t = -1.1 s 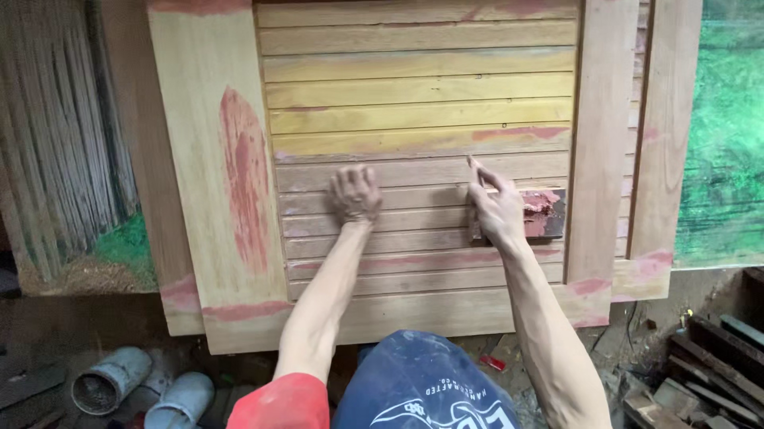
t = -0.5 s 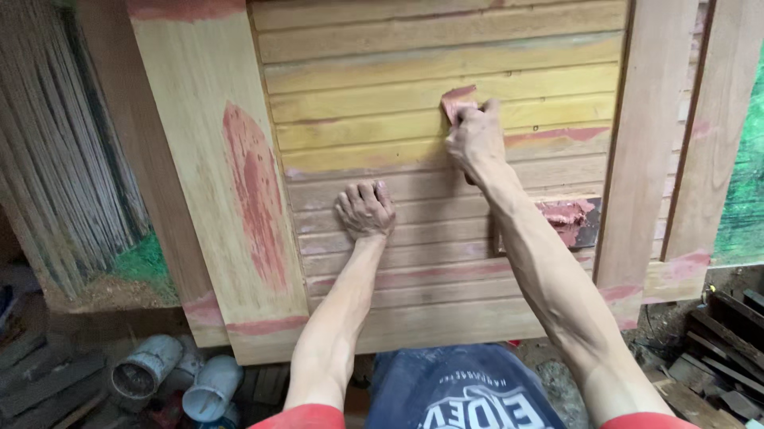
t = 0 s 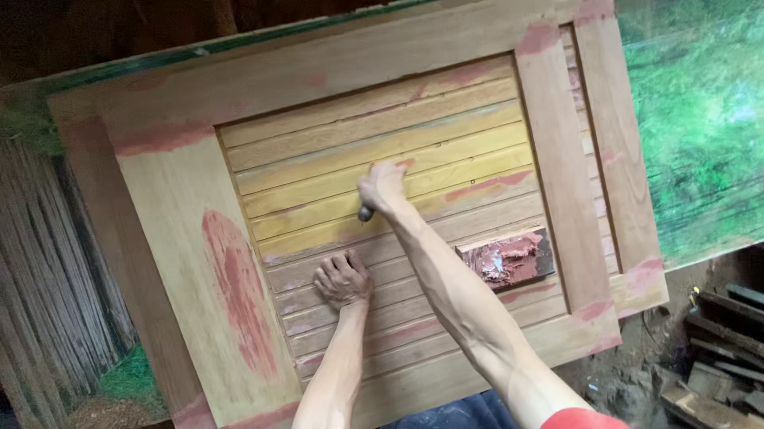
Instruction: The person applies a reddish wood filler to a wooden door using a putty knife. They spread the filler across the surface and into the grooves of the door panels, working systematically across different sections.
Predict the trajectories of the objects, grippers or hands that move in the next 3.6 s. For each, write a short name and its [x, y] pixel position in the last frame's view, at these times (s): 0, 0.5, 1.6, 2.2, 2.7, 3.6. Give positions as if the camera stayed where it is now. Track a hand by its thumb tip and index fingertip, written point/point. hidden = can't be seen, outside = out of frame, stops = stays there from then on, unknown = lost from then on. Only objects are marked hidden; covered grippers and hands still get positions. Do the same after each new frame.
putty knife with dark handle: [378, 192] [412, 243] [445, 84] [451, 65] [469, 52] [444, 50]
right hand: [367, 185]/[373, 187] [408, 229]/[401, 224] [443, 85]/[440, 67] [454, 75]/[427, 71] [469, 70]/[444, 60] [433, 75]/[417, 71]

